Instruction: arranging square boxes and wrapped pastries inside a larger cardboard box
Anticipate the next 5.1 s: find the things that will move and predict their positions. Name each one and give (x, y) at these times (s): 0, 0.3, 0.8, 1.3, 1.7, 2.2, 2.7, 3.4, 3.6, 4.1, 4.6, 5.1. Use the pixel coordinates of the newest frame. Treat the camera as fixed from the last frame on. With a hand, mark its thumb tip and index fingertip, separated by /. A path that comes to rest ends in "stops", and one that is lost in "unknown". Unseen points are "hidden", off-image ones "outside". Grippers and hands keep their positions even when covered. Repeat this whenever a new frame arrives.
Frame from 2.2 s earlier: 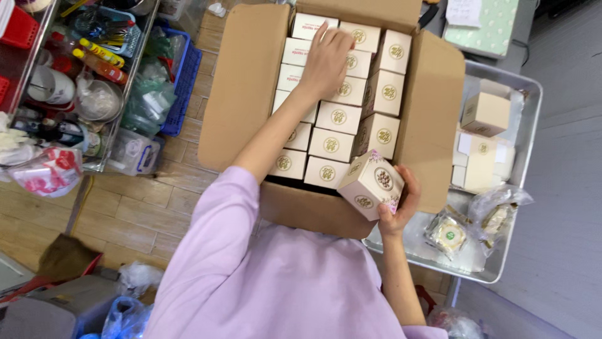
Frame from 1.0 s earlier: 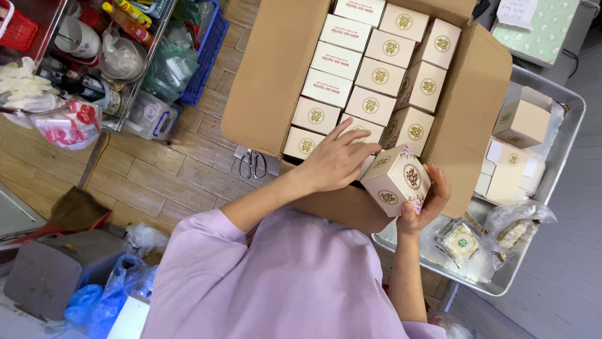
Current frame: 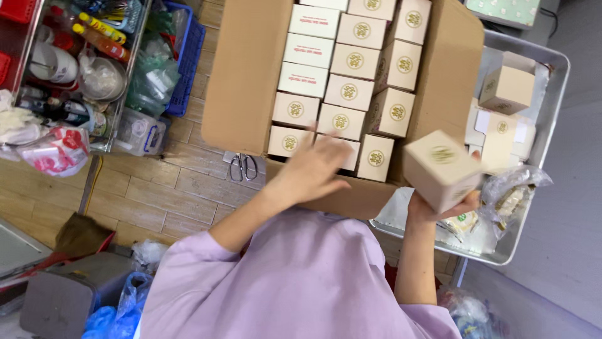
cream floral gift box: (441, 170) (465, 174) (462, 175) (456, 169) (385, 29) (372, 2) stops
wrapped pastry with green sticker: (461, 221) (461, 221) (461, 221) (461, 221) (461, 221) (461, 221) (461, 221) (461, 221) (461, 221) (461, 221) (461, 221) (424, 209)
wrapped pastry with green sticker: (510, 201) (510, 201) (510, 201) (510, 201) (510, 201) (510, 201) (510, 201) (510, 201) (510, 201) (533, 215) (444, 214) (444, 214)
clear plastic bag: (512, 192) (512, 192) (512, 192) (512, 192) (512, 192) (512, 192) (512, 192) (512, 192) (527, 185) (531, 187) (560, 202) (560, 202)
large brown cardboard box: (346, 92) (346, 92) (346, 92) (346, 92) (346, 92) (346, 92) (346, 92) (393, 72) (402, 77) (390, 78) (384, 86) (387, 87)
left hand: (348, 185)/(350, 146) (401, 188)/(407, 146) (422, 111)/(428, 66) (416, 112)/(421, 66) (371, 177)/(374, 142) (376, 169)/(381, 136) (395, 160)/(400, 132) (466, 182)/(484, 154) (474, 183)/(504, 160) (463, 181)/(505, 156) (471, 180)/(497, 151) (456, 190)/(497, 164)
right hand: (476, 197)/(474, 155) (487, 200)/(479, 161) (493, 199)/(474, 156) (489, 186)/(468, 154) (388, 49)/(416, 14) (462, 57)/(484, 37) (507, 106)/(553, 97) (469, 161)/(477, 130) (532, 182)/outside (522, 226)/(533, 220) (425, 211)/(453, 194) (441, 226)/(449, 211)

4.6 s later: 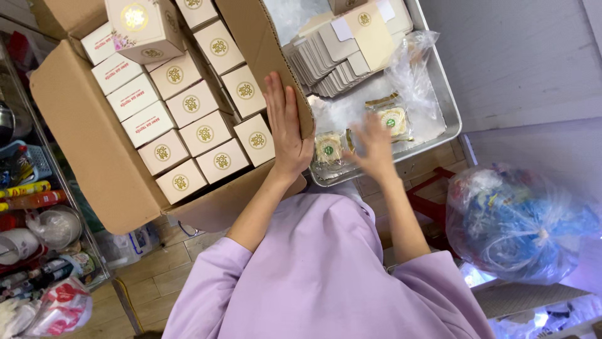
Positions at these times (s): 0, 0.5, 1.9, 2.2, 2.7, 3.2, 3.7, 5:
cream floral gift box: (346, 5) (346, 5) (387, 144) (347, 156) (353, 119) (361, 128) (374, 119) (397, 133)
wrapped pastry with green sticker: (391, 121) (359, 145) hidden hidden (438, 54) (444, 86) hidden hidden
large brown cardboard box: (183, 96) (203, 81) (250, 119) stops
left hand: (312, 116)/(288, 85) (325, 127)/(326, 84) (389, 154)/(379, 108) (352, 161)/(348, 106) (368, 138)/(323, 106) (357, 138)/(333, 105) (362, 127)/(391, 112) (414, 119)/(414, 96)
right hand: (342, 154)/(354, 122) (369, 154)/(367, 136) (392, 140)/(381, 108) (364, 138)/(356, 125) (451, 65)/(458, 28) (487, 98)/(459, 81) (464, 112)/(447, 83) (418, 106)/(422, 87)

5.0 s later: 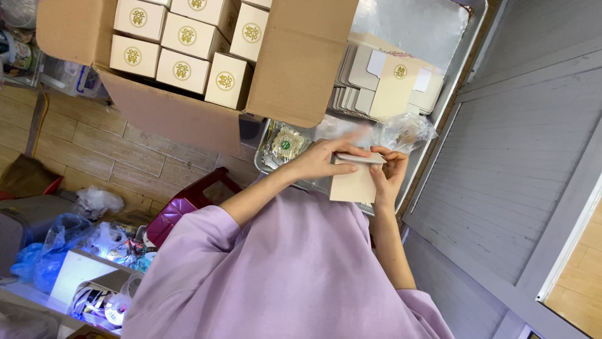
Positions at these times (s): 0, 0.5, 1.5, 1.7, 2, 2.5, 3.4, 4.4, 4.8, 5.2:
cream floral gift box: (355, 178) (363, 171) (344, 179) (336, 185) (331, 192) (317, 189) (336, 155) (353, 185) stops
cream floral folding gift box: (396, 86) (396, 86) (396, 86) (396, 86) (396, 86) (396, 86) (396, 86) (436, 33) (424, 110) (421, 108)
left hand: (356, 170)/(369, 152) (364, 168)/(374, 156) (348, 163)/(359, 154) (354, 173)/(356, 164) (342, 171)/(346, 170) (331, 174)/(336, 174) (292, 171)/(306, 130) (326, 172)/(335, 148) (404, 129)/(397, 102) (423, 128)/(439, 98)
right hand: (372, 165)/(388, 154) (375, 168)/(396, 145) (367, 171)/(370, 154) (364, 173)/(364, 162) (356, 170)/(355, 170) (358, 178)/(355, 174) (341, 178)/(339, 156) (447, 26)/(468, 20) (430, 99)/(460, 83) (419, 127)/(429, 110)

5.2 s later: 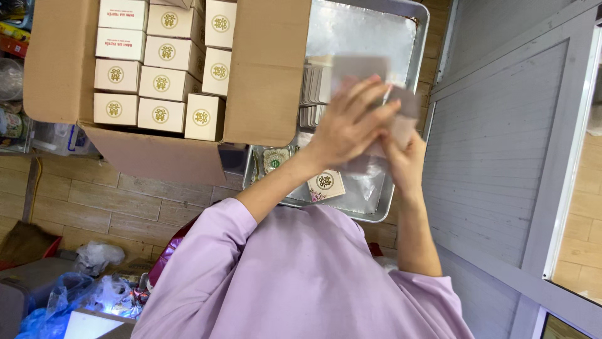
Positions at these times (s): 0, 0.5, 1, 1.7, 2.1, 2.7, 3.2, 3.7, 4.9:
cream floral folding gift box: (374, 118) (350, 160) (342, 169) (336, 180) (333, 185) (333, 202) (327, 196) (321, 183) (194, 137)
wrapped pastry with green sticker: (276, 162) (276, 162) (276, 162) (276, 162) (276, 162) (276, 162) (276, 162) (276, 162) (356, 116)
left hand: (385, 133)/(390, 106) (339, 154)/(340, 133) (326, 152)/(330, 131) (344, 174)/(356, 142) (342, 166)/(359, 146) (330, 184)/(353, 156) (323, 181)/(343, 156) (328, 169)/(325, 145) (164, 143)/(181, 115)
right hand: (383, 133)/(390, 115) (375, 167)/(384, 130) (363, 164)/(376, 134) (349, 174)/(373, 117) (352, 183)/(375, 130) (364, 181)/(365, 148) (365, 173)/(362, 151) (364, 155)/(370, 148) (362, 128)/(379, 94)

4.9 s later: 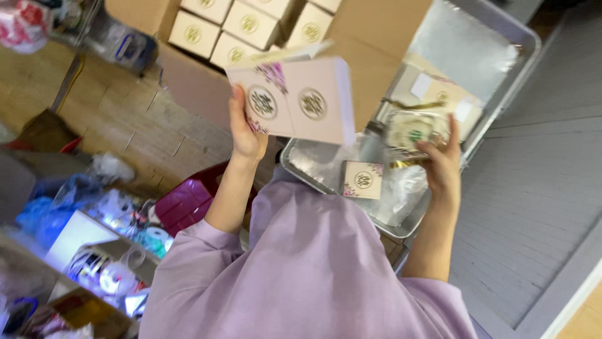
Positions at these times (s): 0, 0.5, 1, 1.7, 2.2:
cream floral folding gift box: (282, 99) (386, 122) (406, 166) (397, 179) (405, 188)
wrapped pastry with green sticker: (415, 132) (472, 174) hidden hidden hidden
left hand: (234, 93)/(258, 71) (339, 102)/(356, 87) (366, 130)/(394, 133) (391, 163)/(396, 151) (409, 191)/(428, 168)
right hand: (421, 146)/(450, 118) (470, 173)/(498, 152) (448, 184)/(512, 121) (396, 192)/(416, 167) (434, 195)/(445, 152)

